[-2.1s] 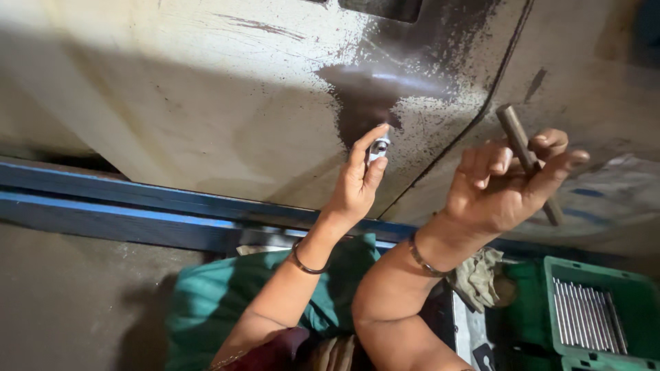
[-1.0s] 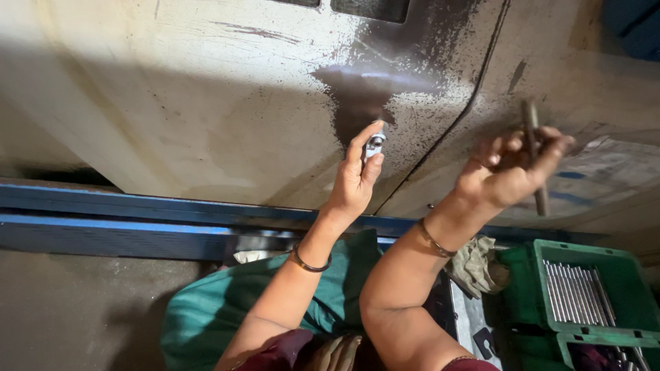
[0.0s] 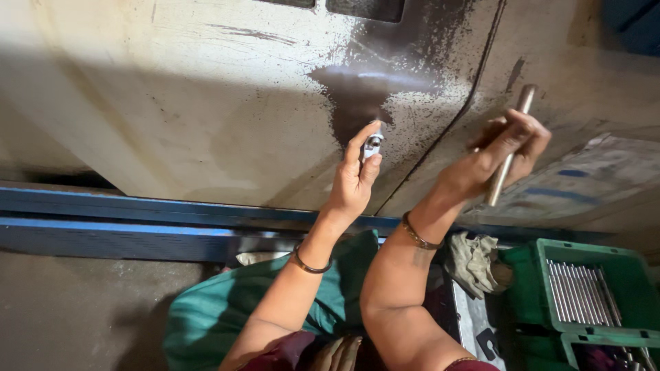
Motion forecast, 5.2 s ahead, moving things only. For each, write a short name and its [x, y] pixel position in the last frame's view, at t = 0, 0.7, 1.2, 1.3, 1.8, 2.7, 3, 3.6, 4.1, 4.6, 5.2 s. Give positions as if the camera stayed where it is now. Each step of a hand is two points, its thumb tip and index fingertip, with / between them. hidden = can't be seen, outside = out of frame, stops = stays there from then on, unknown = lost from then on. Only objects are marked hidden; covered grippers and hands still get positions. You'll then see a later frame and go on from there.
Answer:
dull steel rod: [510, 146] [458, 136] [489, 146] [495, 149] [500, 145] [453, 130] [419, 124] [459, 133] [522, 145] [562, 169] [511, 145]
left hand: [379, 156]/[373, 125] [377, 156]/[371, 126] [378, 156]/[372, 125] [378, 156]/[371, 126] [378, 155]/[371, 125] [338, 75]/[349, 46] [336, 69]/[346, 30] stops
right hand: [524, 127]/[506, 118] [468, 119]/[450, 111] [501, 127]/[480, 119] [509, 128]/[490, 119] [516, 123]/[495, 114] [456, 100]/[437, 96] [417, 97]/[402, 95] [468, 105]/[448, 100] [538, 119]/[516, 113] [582, 147]/[564, 139] [528, 120]/[507, 116]

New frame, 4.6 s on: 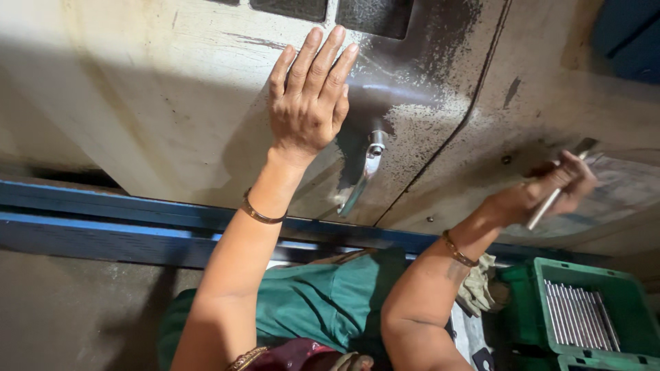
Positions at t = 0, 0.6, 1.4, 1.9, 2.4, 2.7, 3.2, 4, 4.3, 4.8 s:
dull steel rod: [558, 189] [508, 162] [433, 141] [469, 148] [503, 158] [523, 168] [523, 168] [470, 152] [476, 154] [461, 155]
left hand: [344, 81]/[352, 44] [342, 82]/[353, 45] [344, 81]/[353, 42] [344, 80]/[355, 42] [356, 83]/[362, 48] [405, 120]/[412, 84] [403, 131]/[425, 98] [387, 139]/[421, 107] [385, 141]/[419, 108] [386, 144]/[417, 112]
right hand: [577, 167]/[560, 159] [525, 139]/[504, 134] [435, 113]/[419, 107] [477, 118]/[460, 114] [514, 132]/[494, 126] [544, 151]/[523, 140] [542, 150]/[522, 143] [476, 125]/[460, 121] [487, 129]/[470, 124] [464, 125]/[450, 118]

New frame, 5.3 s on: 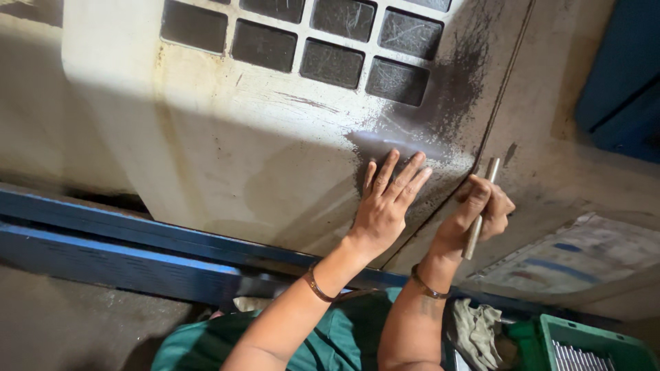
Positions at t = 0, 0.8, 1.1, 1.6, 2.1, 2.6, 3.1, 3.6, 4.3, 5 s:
cream sliding machine door with handle: [292, 158] [292, 158] [292, 158] [292, 158] [290, 160] [289, 160] [284, 154] [271, 149] [258, 163] [253, 172]
dull steel rod: [481, 208] [495, 209] [514, 216] [487, 208] [442, 196] [448, 206] [544, 246] [574, 235] [453, 172] [465, 139]
shiny steel rod: hidden hidden hidden hidden hidden hidden hidden hidden [433, 117] [443, 134]
left hand: [399, 194]/[429, 168] [393, 196]/[426, 172] [392, 195]/[427, 173] [391, 199]/[425, 176] [406, 200]/[420, 179] [406, 202]/[424, 179] [381, 195]/[410, 177] [356, 191]/[371, 167] [341, 195]/[347, 172] [332, 202]/[336, 176]
right hand: [488, 184]/[475, 179] [501, 184]/[486, 179] [524, 194]/[507, 185] [495, 183]/[480, 177] [450, 177]/[439, 170] [460, 192]/[446, 181] [569, 255]/[544, 223] [618, 243]/[543, 197] [474, 134]/[453, 126] [494, 117]/[467, 104]

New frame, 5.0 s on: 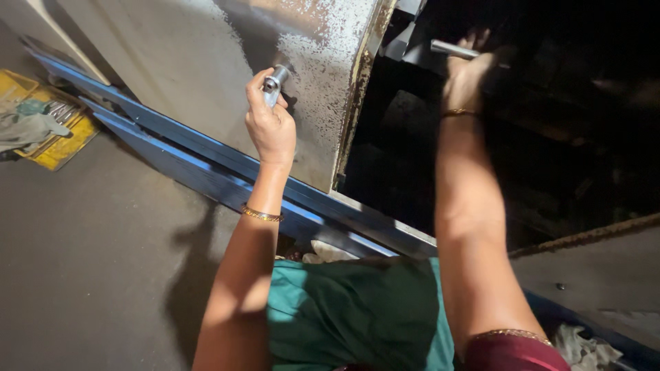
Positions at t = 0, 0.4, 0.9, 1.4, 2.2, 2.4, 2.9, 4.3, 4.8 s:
cream sliding machine door with handle: [201, 60] [199, 58] [205, 62] [207, 61] [212, 62] [210, 60] [210, 57] [245, 79] [259, 125]
dull steel rod: [485, 61] [451, 31] [441, 29] [429, 20] [432, 22] [431, 20] [431, 19] hidden hidden
shiny steel rod: [455, 49] [427, 52] [424, 44] [421, 36] hidden hidden hidden hidden hidden
left hand: [269, 104]/[266, 70] [268, 105]/[266, 71] [270, 107]/[267, 72] [273, 105]/[270, 70] [272, 107]/[269, 73] [271, 106]/[269, 72] [278, 94]/[273, 64] [305, 95]/[307, 67] [361, 106]/[372, 98]
right hand: [531, 28]/[500, 7] [511, 9]/[459, 7] outside/[434, 23] outside outside/[433, 12] outside/[418, 16] outside/[423, 8] outside outside

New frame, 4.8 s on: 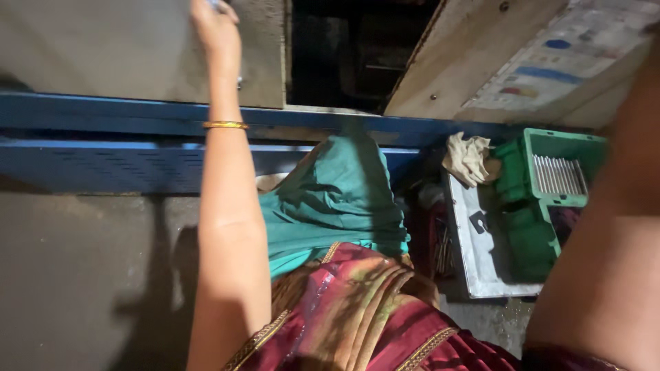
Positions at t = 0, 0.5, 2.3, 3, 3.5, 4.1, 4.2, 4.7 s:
cream sliding machine door with handle: [129, 43] [204, 37] [279, 76] stops
shiny steel rod: hidden [561, 10] hidden [388, 166] [404, 178] [403, 181] [404, 181] [409, 181]
left hand: outside [310, 23]/outside [394, 172]/[400, 159] [400, 169]/[387, 146] [419, 182]/[407, 165] [417, 171]/[410, 169] [417, 169]/[410, 168] [409, 160]/[412, 162]
right hand: [580, 27]/[583, 19] outside unknown

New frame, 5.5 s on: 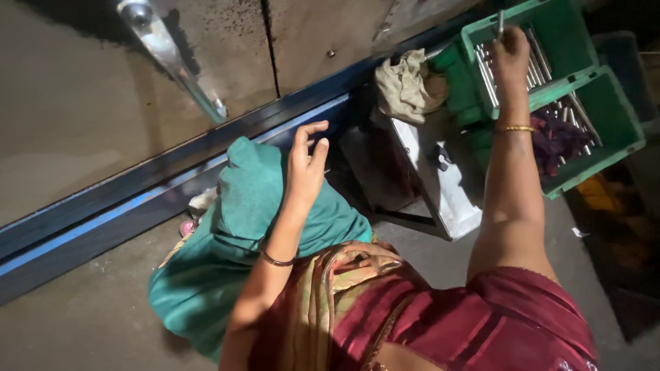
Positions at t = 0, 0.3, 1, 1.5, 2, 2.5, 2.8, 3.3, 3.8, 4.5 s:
shiny steel rod: [501, 27] [494, 61] [492, 61] hidden hidden hidden hidden hidden hidden hidden
beige rag: [403, 87] [403, 87] [403, 87] [403, 87] [413, 81] [413, 65] [413, 63] [412, 77] [416, 92] [416, 92]
dark purple checked cloth: [555, 140] [555, 140] [555, 140] [555, 140] [555, 140] [555, 140] [555, 140] [555, 140] [550, 133] [356, 147]
right hand: [486, 37]/[488, 25] [487, 55]/[485, 44] [491, 54]/[489, 45] [440, 44]/[455, 2] [378, 100]/[402, 83] [397, 67]/[412, 72] [399, 65]/[409, 70] [389, 55]/[404, 44] [532, 95]/[585, 87] [577, 116]/[549, 91]

